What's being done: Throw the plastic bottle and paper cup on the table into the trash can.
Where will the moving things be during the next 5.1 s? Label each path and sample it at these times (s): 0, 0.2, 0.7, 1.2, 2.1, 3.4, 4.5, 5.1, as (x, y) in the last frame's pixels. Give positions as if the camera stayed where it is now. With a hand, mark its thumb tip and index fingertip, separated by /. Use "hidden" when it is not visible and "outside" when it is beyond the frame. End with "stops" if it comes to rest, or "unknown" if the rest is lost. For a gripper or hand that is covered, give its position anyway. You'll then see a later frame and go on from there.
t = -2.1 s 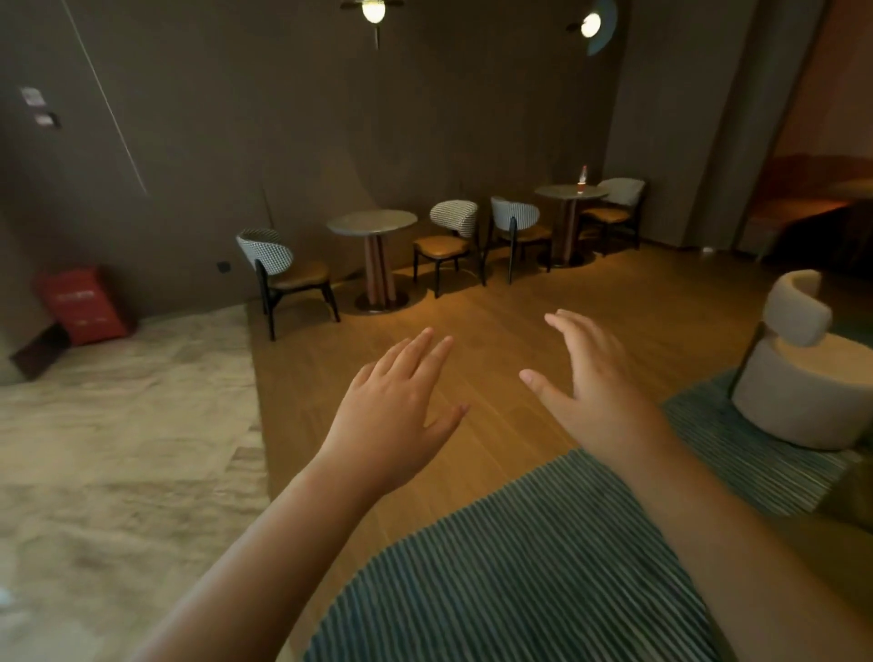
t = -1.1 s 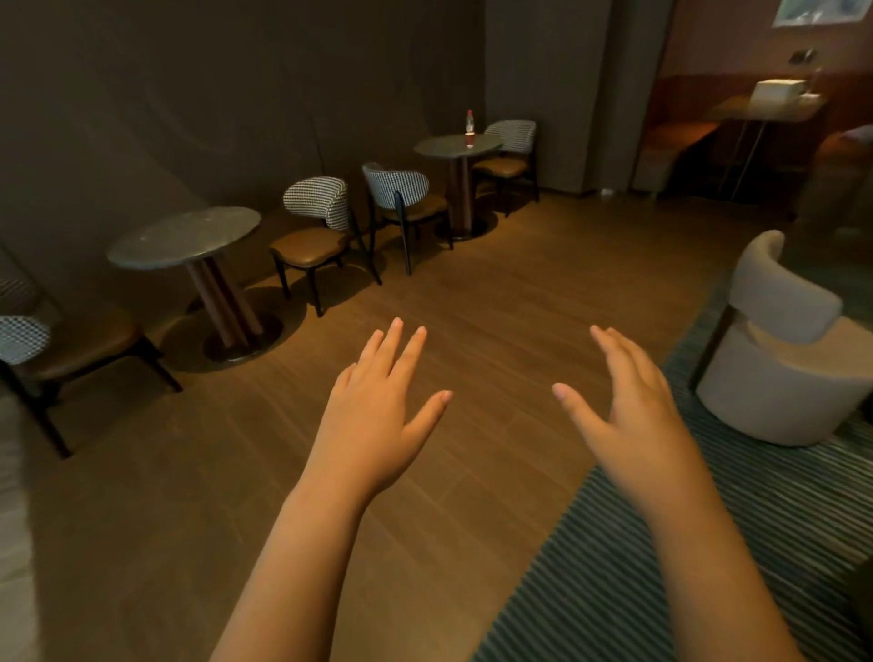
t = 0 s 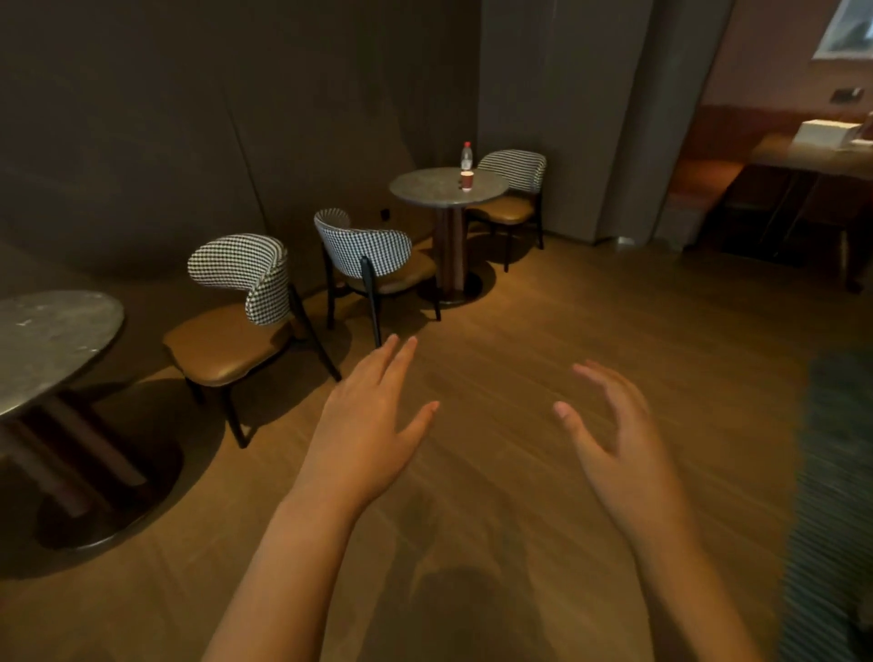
clear plastic bottle with red cap: (467, 158) (467, 158) (467, 158) (467, 158) (467, 158) (467, 155) (570, 154) (652, 233)
red paper cup: (467, 180) (467, 180) (467, 180) (467, 180) (467, 180) (473, 173) (567, 152) (634, 229)
left hand: (440, 396)/(411, 323) (421, 284)/(402, 233) (396, 184)/(383, 159) (447, 153)/(442, 134) (455, 129)/(451, 119) (469, 145)/(474, 143) (572, 135)/(580, 125) (657, 198)/(673, 191)
right hand: (559, 406)/(570, 355) (502, 276)/(518, 246) (442, 193)/(450, 179) (488, 163)/(498, 155) (472, 144)/(475, 140) (472, 171)/(474, 171) (562, 152)/(569, 146) (631, 222)/(643, 220)

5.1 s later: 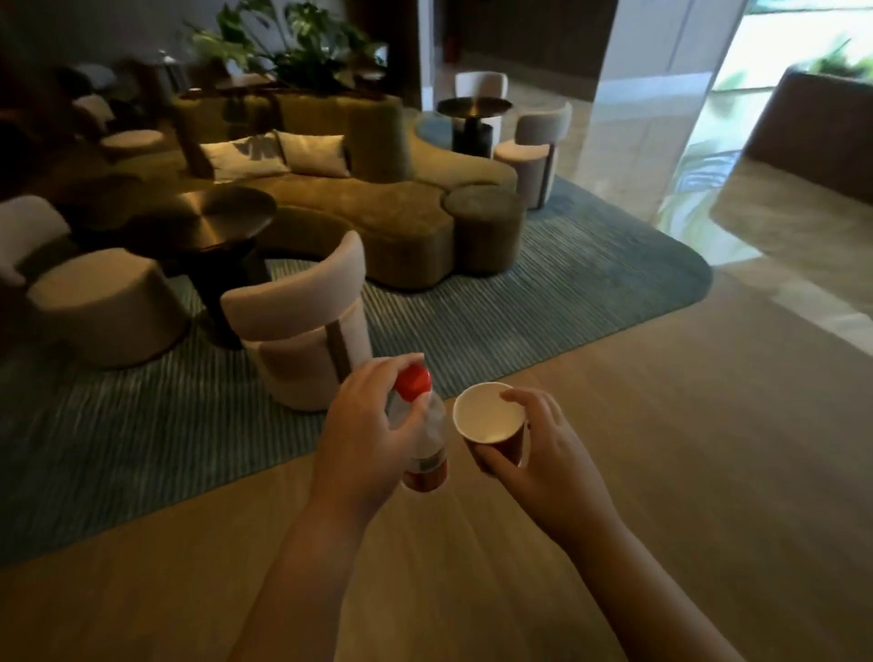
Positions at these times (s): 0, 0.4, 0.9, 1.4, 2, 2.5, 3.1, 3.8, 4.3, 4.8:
clear plastic bottle with red cap: (426, 433) (579, 277) (649, 194) (655, 136) (687, 99) (670, 80) (668, 63) (627, 58) (592, 54) (556, 71)
red paper cup: (491, 424) (639, 276) (697, 190) (685, 129) (711, 99) (682, 85) (677, 67) (634, 63) (600, 62) (563, 78)
left hand: (434, 396)/(428, 357) (603, 237)/(602, 215) (668, 157)/(669, 143) (672, 105)/(671, 96) (700, 77)/(700, 69) (683, 59)/(683, 53) (679, 47)/(679, 41) (629, 46)/(628, 41) (593, 45)/(591, 41) (558, 64)/(555, 62)
right hand: (473, 449)/(498, 391) (626, 278)/(655, 244) (692, 187)/(716, 157) (681, 125)/(697, 104) (711, 92)/(721, 80) (684, 78)/(689, 68) (680, 60)/(684, 53) (637, 58)/(637, 51) (602, 57)/(601, 51) (565, 70)/(562, 69)

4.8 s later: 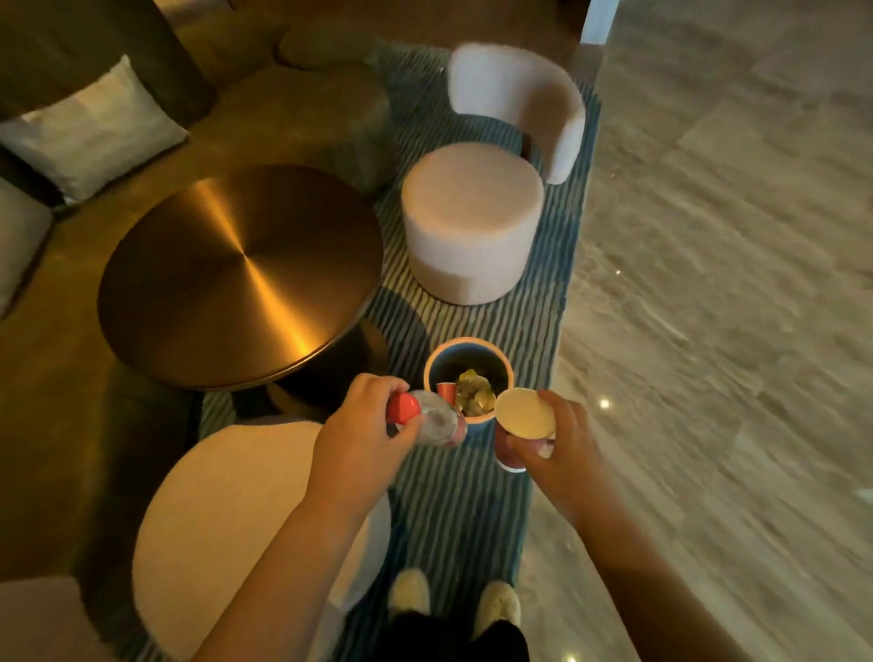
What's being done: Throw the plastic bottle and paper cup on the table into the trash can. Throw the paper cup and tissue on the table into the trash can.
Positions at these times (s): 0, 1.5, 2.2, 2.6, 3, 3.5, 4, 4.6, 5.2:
clear plastic bottle with red cap: (430, 418) (421, 459) hidden hidden hidden hidden hidden hidden hidden
red paper cup: (522, 426) (460, 429) hidden hidden hidden hidden hidden hidden hidden
left hand: (423, 416)/(413, 390) (290, 305)/(224, 218) unknown
right hand: (505, 436)/(538, 387) (327, 282)/(326, 170) unknown

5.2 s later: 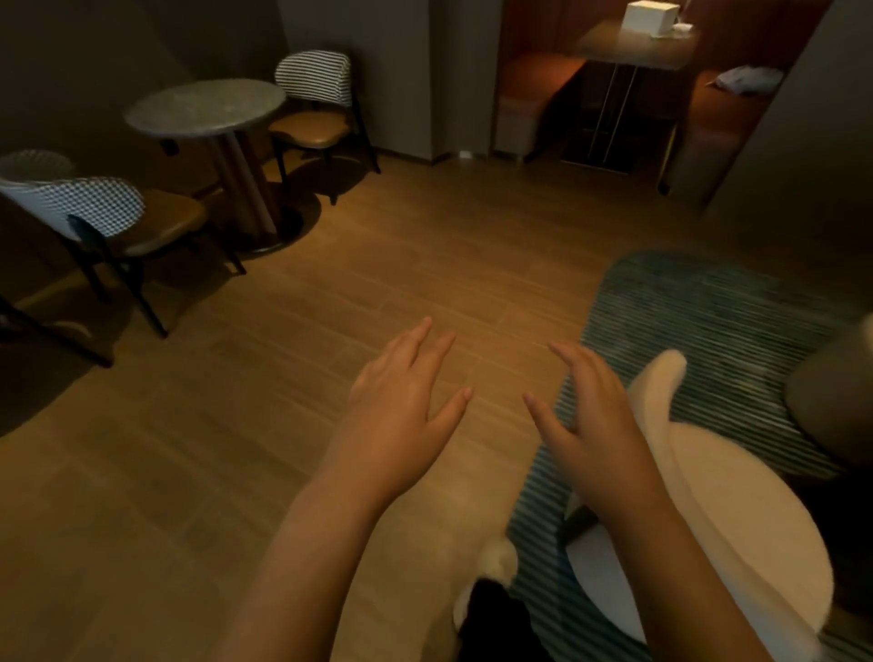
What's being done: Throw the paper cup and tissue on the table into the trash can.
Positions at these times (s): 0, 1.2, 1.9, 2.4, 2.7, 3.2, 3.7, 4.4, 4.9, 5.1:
left hand: (472, 387)/(459, 320) (675, 74)/(685, 58) (833, 48)/(849, 29) outside outside outside outside outside outside outside
right hand: (522, 392)/(545, 339) (689, 99)/(723, 92) (866, 67)/outside outside outside outside outside outside outside outside

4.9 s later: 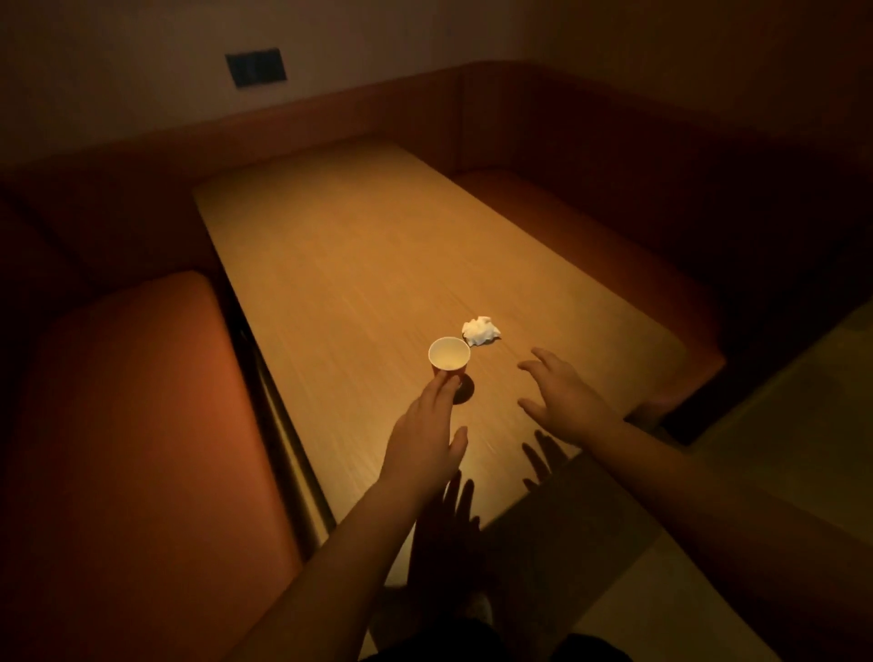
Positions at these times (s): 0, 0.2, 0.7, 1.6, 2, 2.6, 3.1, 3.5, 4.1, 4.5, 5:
red paper cup: (449, 360) (449, 360) (449, 360) (703, 291) outside outside outside outside outside outside outside
crumpled white tissue: (480, 330) (480, 330) (480, 330) (825, 273) outside outside outside outside outside outside outside
left hand: (469, 423)/(456, 371) (463, 403)/(458, 363) (464, 391)/(462, 363) (713, 294)/(718, 277) outside outside outside outside outside outside outside
right hand: (515, 397)/(516, 358) (503, 367)/(504, 340) (477, 346)/(472, 330) (814, 294)/(824, 274) outside outside outside outside outside outside outside

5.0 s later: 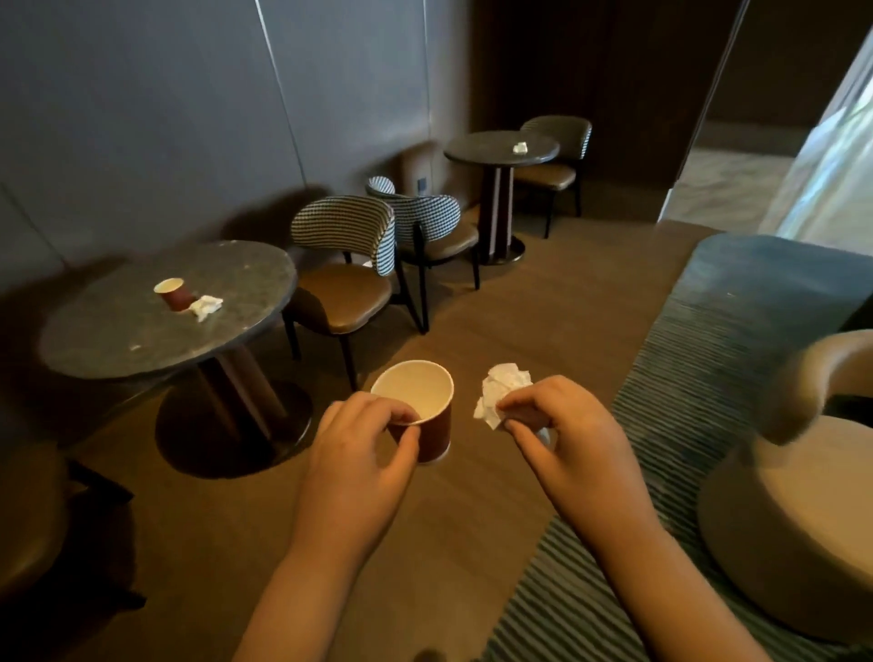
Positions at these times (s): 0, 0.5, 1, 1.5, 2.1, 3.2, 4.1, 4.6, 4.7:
red paper cup: (417, 408) (590, 229) (660, 162) (723, 127) (818, 100) outside outside outside outside
crumpled white tissue: (502, 394) (644, 246) (682, 174) (755, 130) (847, 103) outside outside outside outside
left hand: (417, 433)/(421, 418) (585, 242)/(592, 232) (657, 169)/(663, 162) (718, 132)/(722, 129) (811, 106)/(816, 102) outside outside outside outside
right hand: (500, 428)/(491, 404) (644, 256)/(643, 238) (685, 179)/(680, 174) (756, 134)/(757, 129) (847, 108)/(849, 101) outside outside outside outside

